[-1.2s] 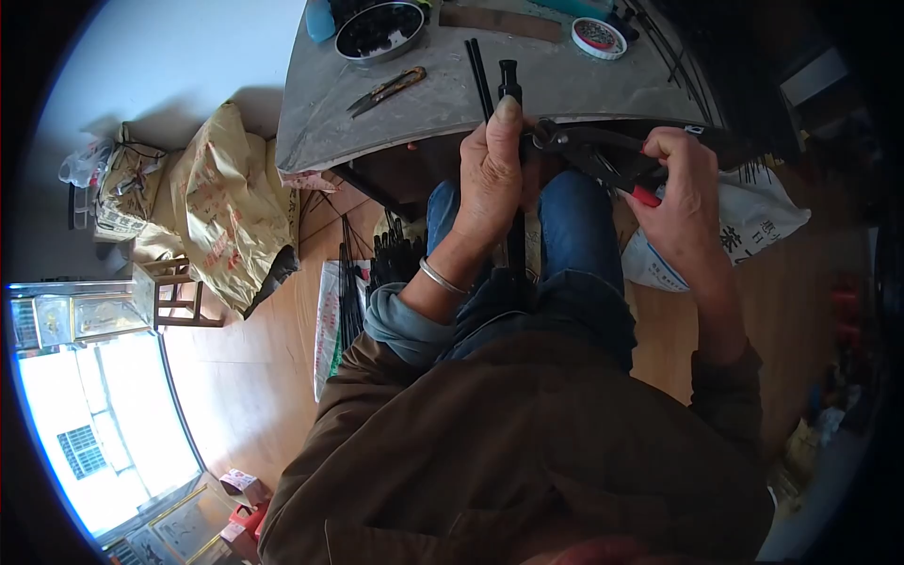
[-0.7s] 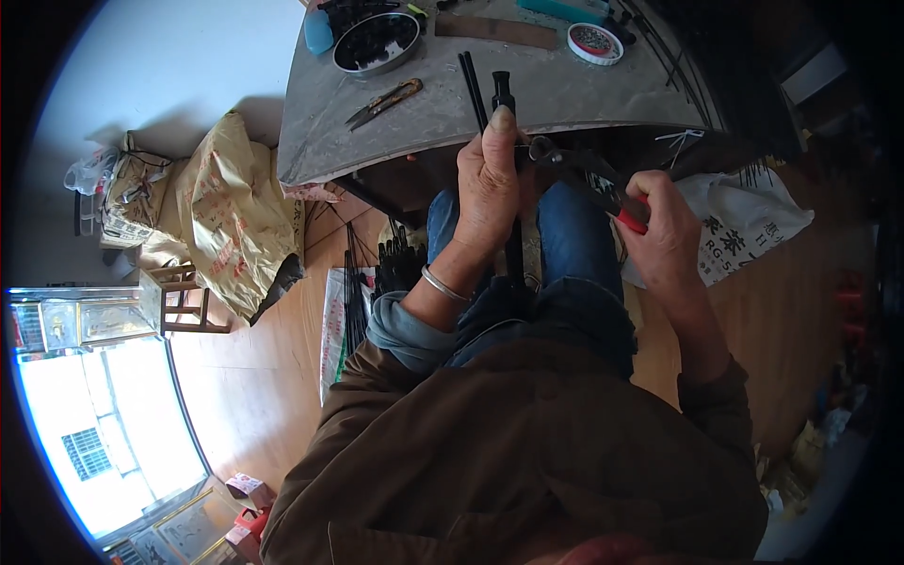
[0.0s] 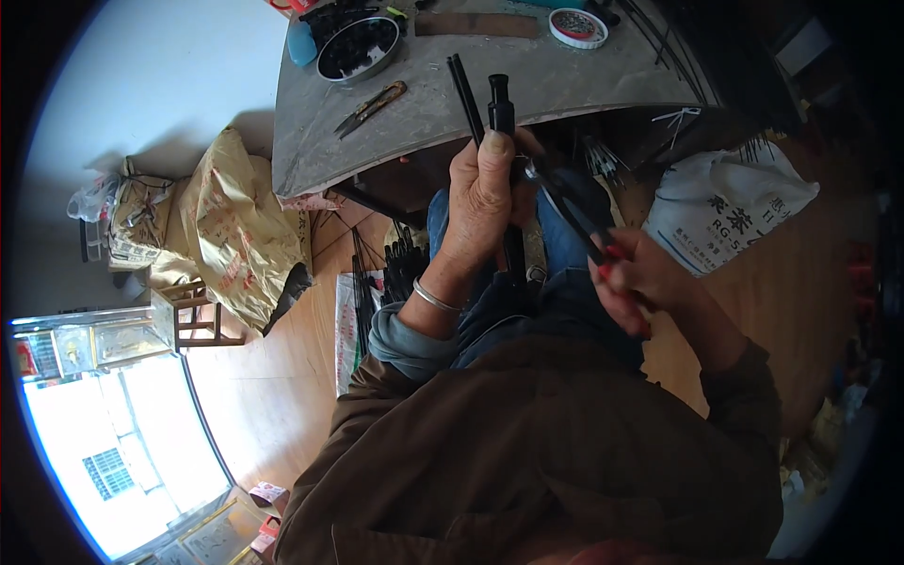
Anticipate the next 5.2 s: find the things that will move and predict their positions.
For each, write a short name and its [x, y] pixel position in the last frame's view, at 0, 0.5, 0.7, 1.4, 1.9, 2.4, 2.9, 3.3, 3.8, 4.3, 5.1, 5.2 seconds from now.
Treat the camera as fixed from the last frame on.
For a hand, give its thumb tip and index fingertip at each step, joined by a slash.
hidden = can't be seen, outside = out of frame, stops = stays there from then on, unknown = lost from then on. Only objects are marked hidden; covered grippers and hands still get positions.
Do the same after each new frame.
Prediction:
black umbrella shaft with ribs: [507, 177] [531, 181] [539, 181] [525, 181] [508, 180] [516, 185] [520, 183] [521, 187] [489, 160] [483, 148] [486, 160] [487, 166]
red-handled pincers: [583, 229] [607, 237] [616, 207] [607, 232] [592, 228] [604, 198] [594, 231] [608, 230] [574, 256] [562, 15] [601, 35] [576, 65]
left hand: [492, 130]/[534, 154] [501, 128]/[549, 154] [537, 129]/[561, 158] [504, 126]/[548, 149] [488, 124]/[538, 152] [512, 123]/[546, 157] [504, 119]/[557, 161] [503, 120]/[560, 168] [466, 93]/[515, 126] [459, 91]/[499, 115] [463, 108]/[504, 125] [465, 118]/[504, 119]
right hand: [614, 284]/[600, 266] [630, 280]/[621, 278] [643, 253]/[639, 245] [642, 269]/[627, 269] [643, 243]/[614, 265] [619, 231]/[609, 203] [602, 254]/[570, 254] [612, 251]/[595, 274] [583, 255]/[583, 277] [576, 25]/[583, 20] [579, 24]/[578, 40] [560, 54]/[556, 75]

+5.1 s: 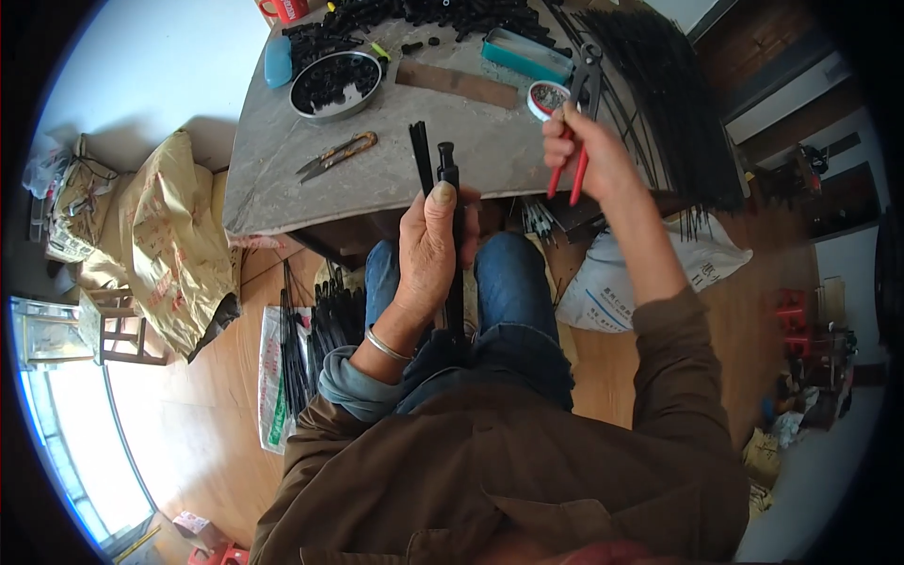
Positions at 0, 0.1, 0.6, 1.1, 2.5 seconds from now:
black umbrella shaft with ribs: [453, 237] [456, 246] [477, 279] [450, 266] [447, 265]
red-handled pincers: [581, 120] [554, 152] [522, 189] [524, 199] [509, 213]
left hand: [443, 185]/[474, 202] [446, 200]/[476, 197] [478, 235]/[491, 229] [434, 210]/[474, 201] [424, 208]/[477, 204]
right hand: [562, 106]/[557, 121] [541, 138]/[532, 158] [494, 182]/[490, 192] [492, 204]/[477, 220] [471, 224]/[461, 234]

